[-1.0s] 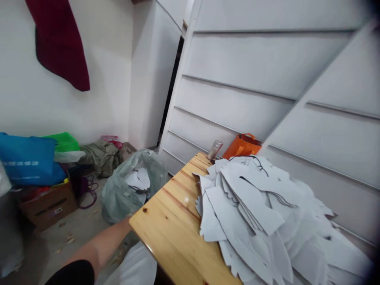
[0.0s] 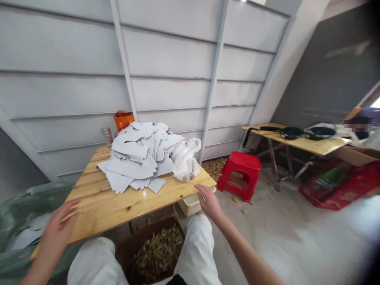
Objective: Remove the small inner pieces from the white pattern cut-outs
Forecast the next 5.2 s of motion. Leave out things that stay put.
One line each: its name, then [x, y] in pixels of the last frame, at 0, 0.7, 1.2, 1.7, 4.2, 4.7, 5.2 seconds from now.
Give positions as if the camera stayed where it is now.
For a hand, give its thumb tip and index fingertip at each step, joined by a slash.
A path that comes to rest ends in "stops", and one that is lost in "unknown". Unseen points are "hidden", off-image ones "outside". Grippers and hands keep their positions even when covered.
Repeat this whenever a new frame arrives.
white plastic bag: [186, 162] [191, 162] [192, 166] [192, 159] [190, 166] [192, 168] [192, 171]
bundle of small white U-shaped strips: hidden hidden hidden hidden hidden [176, 156] [173, 169]
left hand: [80, 210]/[84, 200] [184, 173]/[185, 174] [180, 168]/[186, 161] [185, 152]/[189, 148] [197, 160]/[197, 162] [175, 156]/[173, 155] unknown
right hand: [200, 193]/[192, 185] [200, 187]/[196, 186] [190, 176]/[193, 160] [193, 166]/[190, 164] [198, 169]/[198, 161] [199, 170]/[198, 164] [196, 172]/[199, 167]

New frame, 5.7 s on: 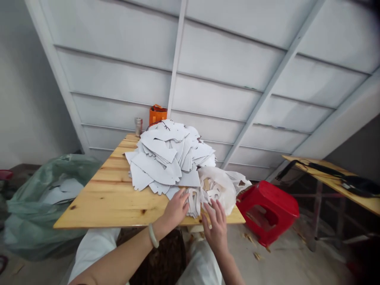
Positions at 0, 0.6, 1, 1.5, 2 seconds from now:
large white shoe pattern cut-out: hidden [163, 171] [181, 153] [203, 151] [148, 211]
left hand: [186, 203]/[190, 194] [127, 214]/[133, 210] [133, 187]/[134, 178] [137, 178]/[136, 175] [136, 208]/[139, 199]
right hand: [205, 215]/[204, 205] [176, 172]/[177, 176] [201, 140]/[201, 143] [234, 133]/[235, 138] [153, 182]/[151, 183]

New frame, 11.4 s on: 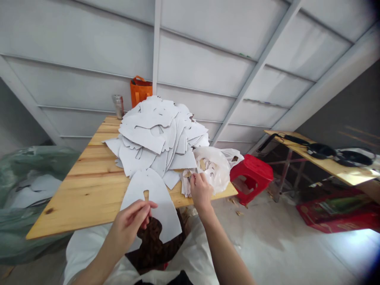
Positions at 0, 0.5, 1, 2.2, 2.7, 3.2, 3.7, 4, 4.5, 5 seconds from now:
small white U-shaped adhesive strip: [189, 177] [164, 197] [153, 220] [146, 224] [148, 225] [147, 224] [146, 222] [148, 221] [147, 221] [133, 225]
left hand: [150, 205]/[156, 209] [161, 193]/[164, 191] [140, 217]/[142, 208] [142, 225]/[149, 220] [143, 225]/[149, 221] [143, 224]/[149, 221] [145, 221]/[146, 221] [147, 223]/[148, 223] [145, 223]/[144, 225] [124, 220]/[122, 218]
right hand: [193, 175]/[191, 179] [163, 220]/[157, 217] [157, 216]/[158, 222] [146, 217]/[146, 225] [147, 217]/[147, 225] [146, 217]/[147, 225] [148, 221]/[148, 229] [150, 222]/[149, 230] [147, 226]/[146, 233] [164, 224]/[164, 230]

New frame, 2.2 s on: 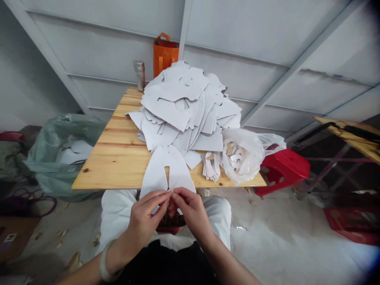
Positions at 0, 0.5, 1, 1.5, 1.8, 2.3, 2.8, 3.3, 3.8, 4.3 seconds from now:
small white U-shaped adhesive strip: [170, 199] [171, 199] [170, 198] [169, 196] [171, 196] [169, 195] [156, 197] [133, 190] [146, 210] [132, 187]
brown backing paper: hidden hidden hidden hidden hidden hidden [172, 205] [193, 248] hidden hidden
brown backing paper: hidden hidden hidden hidden hidden hidden hidden hidden [167, 196] [178, 233]
left hand: [166, 199]/[173, 196] [166, 199]/[173, 196] [166, 198]/[173, 196] [168, 196]/[169, 195] [170, 198]/[170, 197] [168, 198]/[167, 199] [148, 190]/[146, 189] [124, 181]/[119, 186] [140, 197]/[137, 201] [120, 182]/[115, 189]
right hand: [170, 193]/[169, 199] [171, 193]/[170, 200] [170, 193]/[170, 199] [172, 197]/[171, 203] [173, 197]/[171, 204] [170, 201]/[169, 207] [188, 203]/[186, 207] [179, 228]/[188, 234] [173, 193]/[175, 199] [176, 218]/[185, 227]

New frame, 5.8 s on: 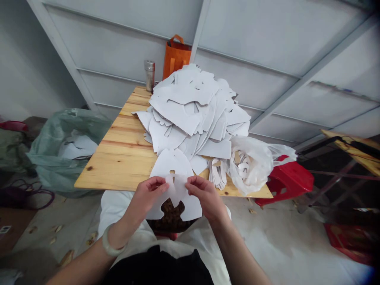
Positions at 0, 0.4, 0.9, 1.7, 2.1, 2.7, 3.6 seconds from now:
small white U-shaped adhesive strip: [176, 188] [173, 182] [170, 183] [172, 181] stops
left hand: [170, 184]/[167, 186] [166, 175]/[163, 177] [164, 176]/[165, 177] [168, 176]/[166, 173] [168, 176]/[164, 173] [166, 174]/[169, 169] [167, 174]/[170, 170]
right hand: [185, 184]/[187, 185] [184, 179]/[186, 181] [184, 186]/[184, 183] [178, 172]/[181, 176] [183, 171]/[187, 175] [179, 169]/[181, 174] [179, 170]/[182, 174]

